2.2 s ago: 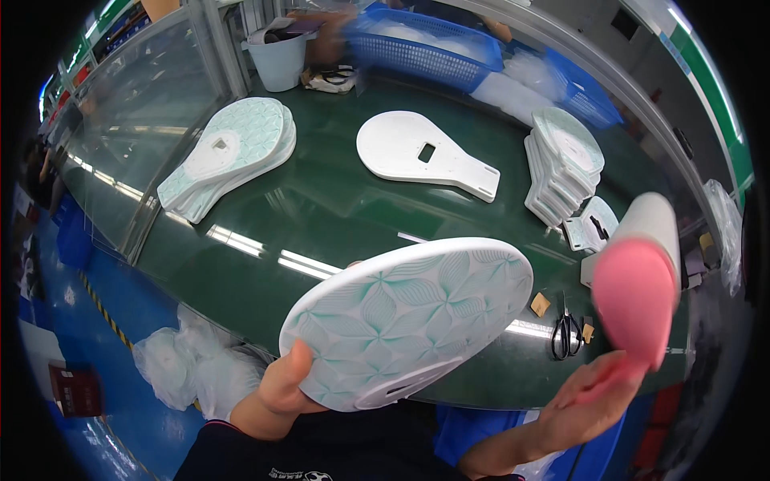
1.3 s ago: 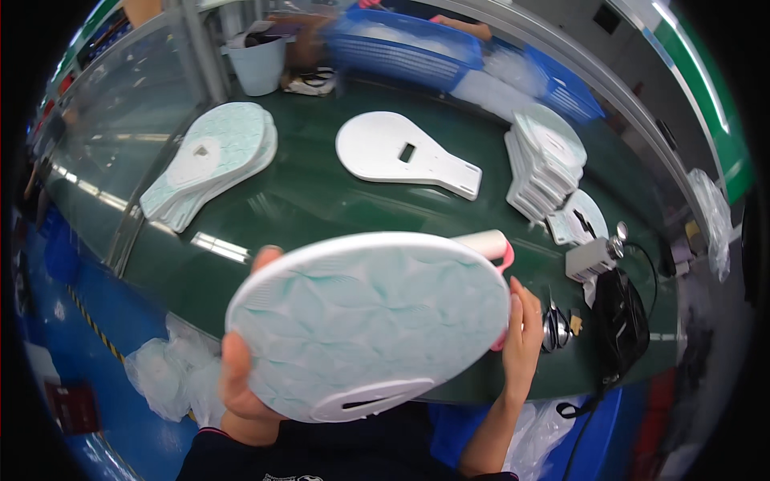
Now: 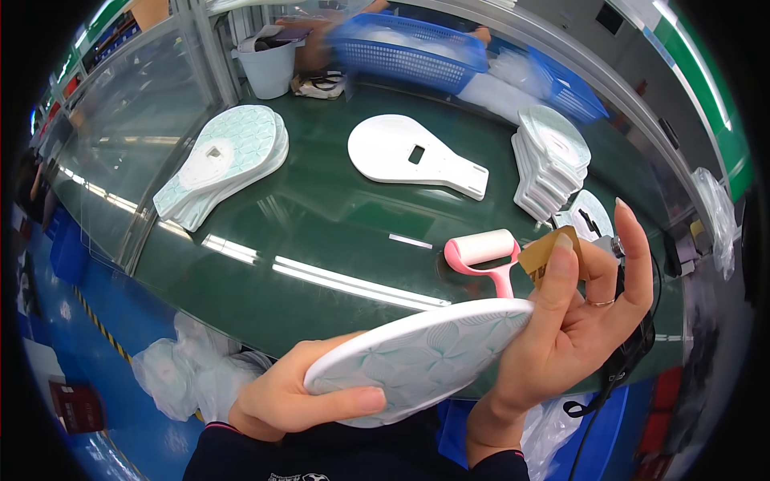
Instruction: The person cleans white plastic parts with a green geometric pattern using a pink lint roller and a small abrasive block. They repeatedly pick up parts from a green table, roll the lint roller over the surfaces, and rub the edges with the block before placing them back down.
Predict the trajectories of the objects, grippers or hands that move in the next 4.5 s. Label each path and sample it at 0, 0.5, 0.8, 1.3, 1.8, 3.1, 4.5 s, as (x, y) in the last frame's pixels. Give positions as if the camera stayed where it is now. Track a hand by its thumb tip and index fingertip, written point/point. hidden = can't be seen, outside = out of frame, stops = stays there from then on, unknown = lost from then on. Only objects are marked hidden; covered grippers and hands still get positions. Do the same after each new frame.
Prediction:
white plastic part with green pattern: (419, 363) (416, 370) (416, 375) (414, 374) (410, 372) (419, 352) (443, 324)
pink lint roller: (488, 259) (488, 259) (488, 259) (488, 259) (488, 259) (573, 251) hidden
small tan abrasive block: (551, 255) (477, 382) (466, 388) (459, 381) (454, 391) hidden hidden
left hand: (372, 410)/(405, 333) (370, 393)/(406, 343) (366, 394)/(417, 353) (365, 397)/(417, 351) (366, 395)/(419, 347) (332, 367)/(383, 324) (302, 237)/(400, 239)
right hand: (569, 251)/(619, 213) (490, 378)/(524, 343) (457, 382)/(500, 368) (440, 383)/(487, 368) (432, 383)/(475, 370) (594, 301)/(575, 284) (519, 374)/(485, 337)

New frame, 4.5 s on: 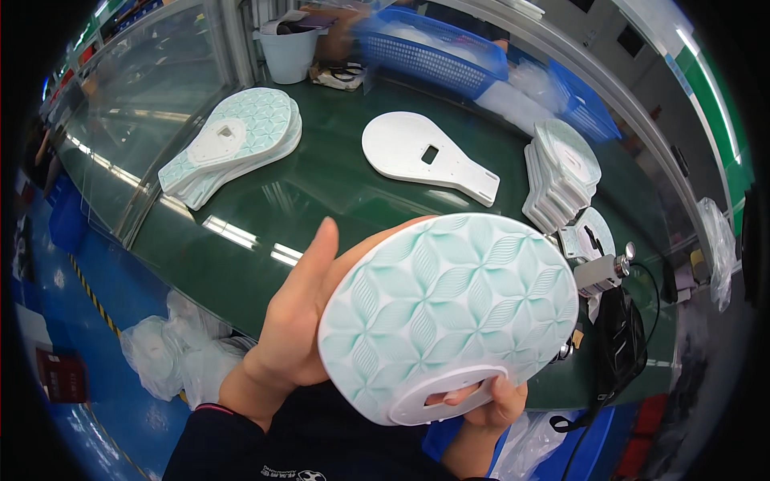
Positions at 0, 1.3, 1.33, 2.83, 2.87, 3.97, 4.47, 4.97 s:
white plastic part with green pattern: (448, 327) (457, 312) (455, 308) (552, 262) (550, 263) (440, 280) (456, 313) (514, 267)
left hand: (315, 225)/(413, 237) (303, 315)/(339, 283) (295, 313)/(333, 281) (378, 427)/(450, 373) (377, 428)/(449, 375) (279, 271)/(376, 237) (339, 322)/(336, 222) (432, 451)/(442, 331)
right hand: (515, 383)/(485, 343) (470, 399)/(476, 345) (468, 400)/(474, 345) (650, 259)/(587, 176) (648, 262)/(586, 177) (522, 388)/(507, 297) (524, 378)/(487, 319) (658, 277)/(570, 200)

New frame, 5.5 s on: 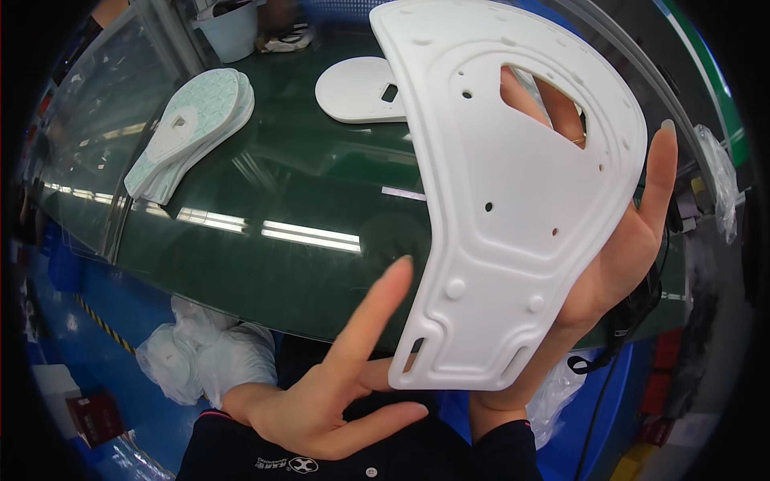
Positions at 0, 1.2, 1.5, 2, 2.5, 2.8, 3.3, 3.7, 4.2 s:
white plastic part with green pattern: (505, 180) (535, 201) (502, 191) (439, 250) (451, 322) (409, 320) (439, 302) (413, 320) (447, 323)
left hand: (420, 413)/(387, 274) (425, 421)/(431, 301) (417, 381)/(427, 294) (383, 300)/(369, 271) (376, 359)/(371, 361) (385, 373)/(380, 382) (400, 392)/(356, 261) (408, 362)/(415, 347) (415, 331)/(442, 283)
right hand: (671, 135)/(556, 62) (658, 149)/(561, 80) (635, 158)/(561, 93) (512, 300)/(519, 215) (537, 335)/(566, 237) (448, 363)/(489, 301) (521, 313)/(540, 298) (458, 310)/(463, 287) (458, 338)/(502, 272)

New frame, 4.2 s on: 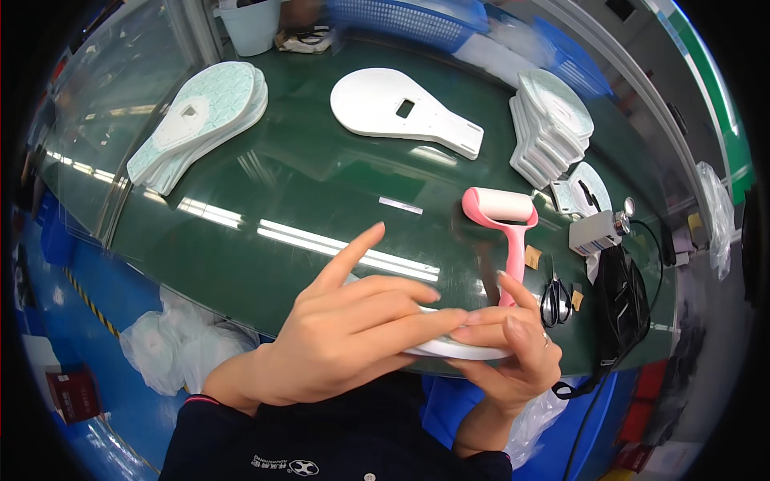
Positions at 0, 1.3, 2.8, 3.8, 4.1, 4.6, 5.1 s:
white plastic part with green pattern: (445, 346) (435, 326) (399, 303) (369, 298) (252, 290) (378, 151) (405, 109)
left hand: (412, 352)/(445, 309) (365, 305)/(367, 289) (348, 283)/(348, 210) (279, 245)/(272, 218) (109, 165)/(129, 145) (246, 104)/(285, 110) (343, 78)/(320, 68)
right hand: (453, 360)/(502, 303) (458, 374)/(508, 326) (454, 310)/(406, 279) (460, 330)/(366, 340) (476, 268)/(414, 258) (503, 180)/(510, 141) (481, 131)/(494, 127)

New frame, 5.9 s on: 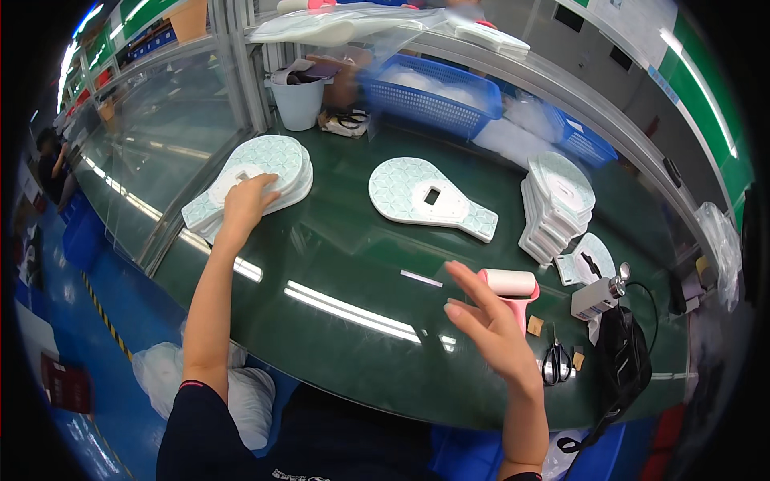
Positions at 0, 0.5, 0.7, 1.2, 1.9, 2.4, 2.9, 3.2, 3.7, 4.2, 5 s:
white plastic part with green pattern: (244, 174) (254, 184) (247, 180) (390, 307) (485, 330) (489, 336) (485, 334) (485, 332) (485, 337) (474, 320) (473, 309)
left hand: (273, 195)/(270, 173) (279, 185)/(277, 155) (264, 205)/(268, 181) (364, 309)/(371, 286) (406, 379)/(410, 328) (382, 376)/(408, 349) (373, 368)/(393, 348) (366, 364)/(383, 348) (370, 375)/(390, 354) (338, 352)/(358, 328) (302, 310)/(327, 283)
right hand: (454, 311)/(455, 268) (398, 371)/(388, 334) (396, 376)/(383, 342) (392, 391)/(441, 307) (532, 403)/(576, 358) (489, 412)/(584, 367) (538, 392)/(567, 361) (552, 394)/(552, 352) (555, 390)/(558, 362) (563, 382)/(546, 339) (518, 393)/(473, 338)

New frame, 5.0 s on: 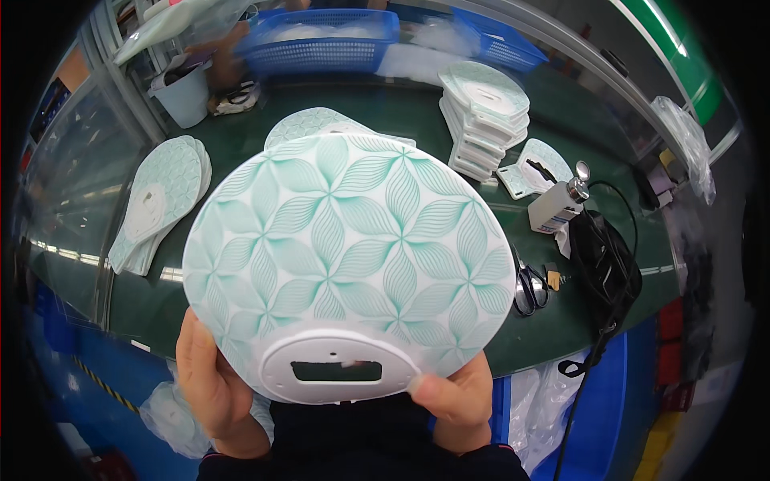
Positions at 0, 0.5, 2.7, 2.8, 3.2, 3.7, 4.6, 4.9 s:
white plastic part with green pattern: (346, 274) (425, 222) (372, 329) (372, 328) (375, 335) (269, 340) (231, 328) (249, 318)
pink lint roller: (407, 214) (407, 214) (407, 214) (407, 214) (407, 214) (457, 304) (434, 323) (375, 346)
left hand: (188, 322)/(213, 281) (284, 418)/(354, 355) (274, 372)/(264, 294) (278, 378)/(268, 290) (309, 454)/(308, 348) (171, 321)/(261, 249) (150, 310)/(225, 222) (157, 305)/(224, 231)
right hand: (457, 372)/(393, 299) (595, 191)/(513, 126) (455, 371)/(414, 332) (455, 370)/(412, 333) (478, 368)/(426, 327) (482, 282)/(486, 248) (523, 379)/(515, 328) (480, 423)/(486, 344)

